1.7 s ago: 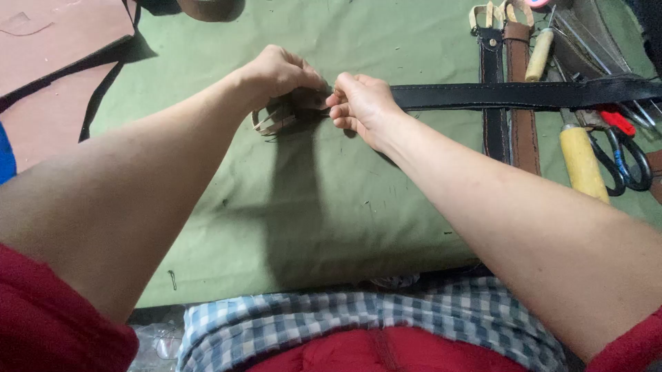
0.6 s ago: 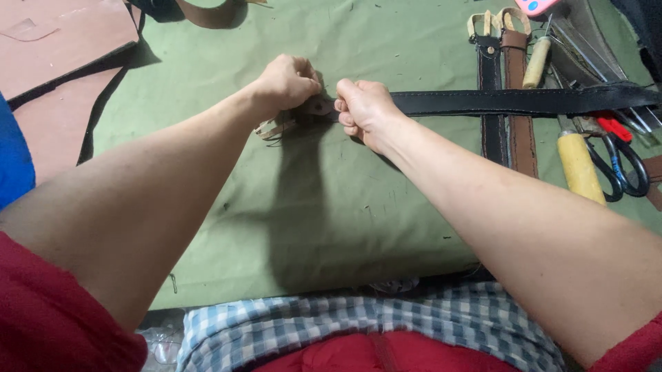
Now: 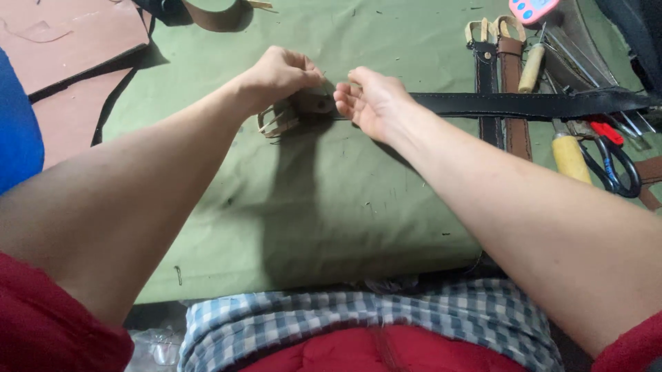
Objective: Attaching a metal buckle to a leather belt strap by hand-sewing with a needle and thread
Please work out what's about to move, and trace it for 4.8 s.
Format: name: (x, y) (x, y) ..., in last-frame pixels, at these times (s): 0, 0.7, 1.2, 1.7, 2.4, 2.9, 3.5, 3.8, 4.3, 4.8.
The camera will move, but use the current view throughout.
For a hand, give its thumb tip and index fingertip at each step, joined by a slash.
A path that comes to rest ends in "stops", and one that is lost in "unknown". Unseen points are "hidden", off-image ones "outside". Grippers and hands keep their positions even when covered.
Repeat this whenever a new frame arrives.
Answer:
black leather belt with buckle and brown tab: (455, 104) (423, 110) (446, 112) (451, 108) (465, 107) (450, 108) (458, 107) stops
short piece of thread: hidden (325, 90) (320, 92) (328, 94) (334, 85) stops
left hand: (322, 81)/(315, 84) (278, 82)/(291, 77) (312, 98)/(317, 104) (320, 96)/(323, 96) (327, 95)/(325, 99) stops
right hand: (350, 77)/(351, 79) (375, 26)/(363, 11) (334, 121)/(339, 111) (339, 90)/(343, 94) (344, 77)/(346, 82) (519, 37)/(510, 46) (608, 125)/(617, 126) (612, 150)/(614, 150) (610, 140)/(602, 140) (616, 155)/(615, 152)

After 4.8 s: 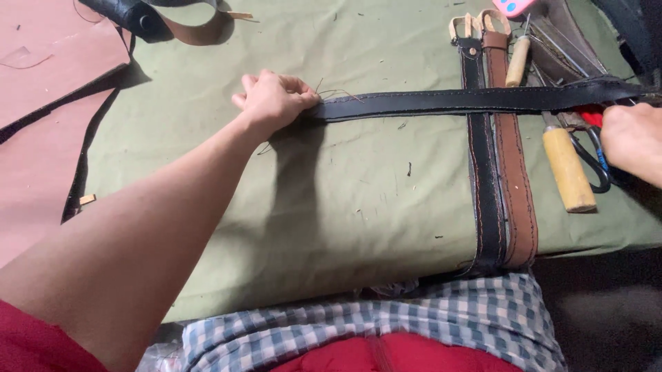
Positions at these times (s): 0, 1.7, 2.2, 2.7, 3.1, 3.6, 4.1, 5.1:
black leather belt with buckle and brown tab: (445, 101) (443, 101) (447, 107) (445, 108) (412, 115) (439, 113) (454, 112) (448, 113)
red thread snips: (592, 117) hidden hidden (611, 103) (341, 86) (322, 81) (319, 81) (317, 79)
short piece of thread: (324, 88) (317, 84) (318, 76) (309, 73) (300, 75) stops
left hand: (318, 98)/(314, 105) (307, 92)/(308, 97) (299, 89)/(303, 96) (304, 78)/(298, 85) (300, 79)/(296, 82) stops

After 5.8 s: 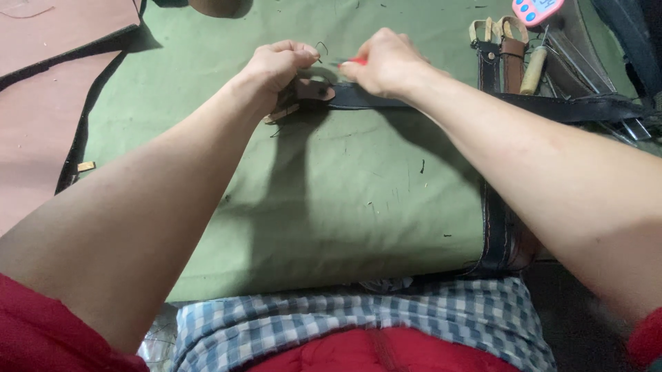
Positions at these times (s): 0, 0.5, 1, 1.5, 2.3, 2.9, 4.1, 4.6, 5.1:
red thread snips: (354, 62) (413, 75) (437, 62) (441, 60) (448, 57) stops
short piece of thread: (322, 50) (285, 26) (337, 41) (354, 69) (382, 114) (365, 119) (403, 129) hidden hidden
left hand: (315, 57)/(315, 56) (286, 22)/(284, 32) (335, 44)/(340, 46) (386, 55)/(379, 70) (398, 132)/(396, 132) (371, 130)/(367, 123) (419, 134)/(424, 134) (407, 93)/(423, 106) (357, 101)/(395, 112)
right hand: (337, 67)/(355, 67) (413, 72)/(420, 69) (443, 53)/(437, 59) (371, 27)/(365, 64) (387, 120)/(390, 151) (371, 128)/(385, 158) (446, 60)/(393, 80) (479, 11)/(389, 70) (462, 18)/(400, 64)

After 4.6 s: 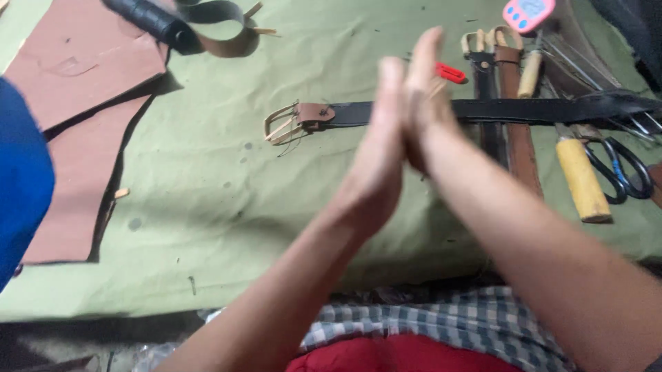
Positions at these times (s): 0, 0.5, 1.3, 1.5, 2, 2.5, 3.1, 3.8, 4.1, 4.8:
black leather belt with buckle and brown tab: (463, 112) (463, 112) (463, 112) (463, 112) (460, 109) (449, 108) stops
left hand: (384, 101)/(412, 113) (348, 112)/(389, 121) (259, 177)/(230, 224) (191, 325)/(166, 351) (279, 115)/(280, 109) (273, 123)/(276, 110) (298, 113)/(296, 109) (288, 118)/(290, 115) (277, 115)/(283, 109) (267, 117)/(275, 111)
right hand: (439, 26)/(378, 84) (422, 34)/(387, 77) (440, 100)/(423, 97) (415, 102)/(405, 96) (363, 115)/(356, 102) (361, 125)/(358, 103) stops

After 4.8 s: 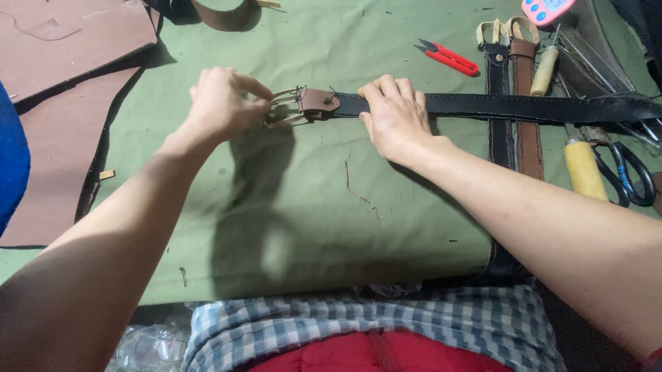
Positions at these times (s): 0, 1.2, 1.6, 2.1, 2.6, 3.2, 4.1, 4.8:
black leather belt with buckle and brown tab: (461, 105) (485, 108) (499, 109) (496, 108) (453, 107) (452, 104) (488, 108) (454, 104)
left hand: (263, 103)/(271, 97) (264, 119)/(259, 117) (262, 105)/(256, 103) (261, 101)/(257, 102) stops
right hand: (365, 116)/(362, 97) (395, 117)/(403, 87) (418, 116)/(423, 91) (408, 115)/(412, 81) (295, 103)/(295, 95) (300, 93)/(301, 94) (403, 100)/(398, 85) (451, 118)/(450, 89)

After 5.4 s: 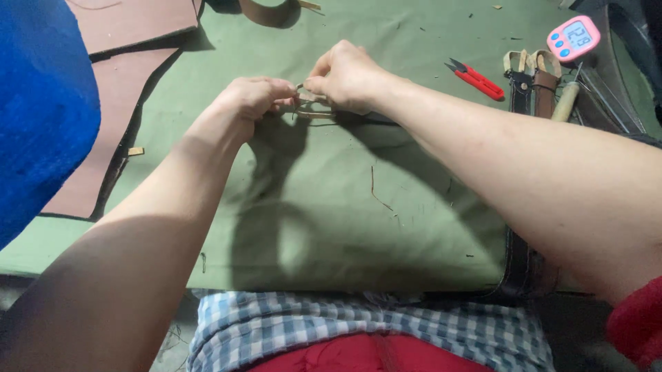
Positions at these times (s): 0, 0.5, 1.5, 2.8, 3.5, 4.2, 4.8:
black leather belt with buckle and brown tab: (381, 118) (377, 117) (370, 116) (476, 125) (477, 126) (479, 126) (490, 129)
left hand: (293, 95)/(296, 91) (298, 97)/(296, 91) (292, 101)/(296, 91) (299, 106)/(292, 98) (294, 108)/(292, 100) (291, 103)/(292, 100) (314, 129)/(331, 104)
right hand: (306, 84)/(310, 92) (306, 97)/(314, 98) (311, 98)/(318, 93) (343, 132)/(323, 106) (348, 135)/(323, 110) (354, 127)/(332, 97) (489, 149)/(492, 116)

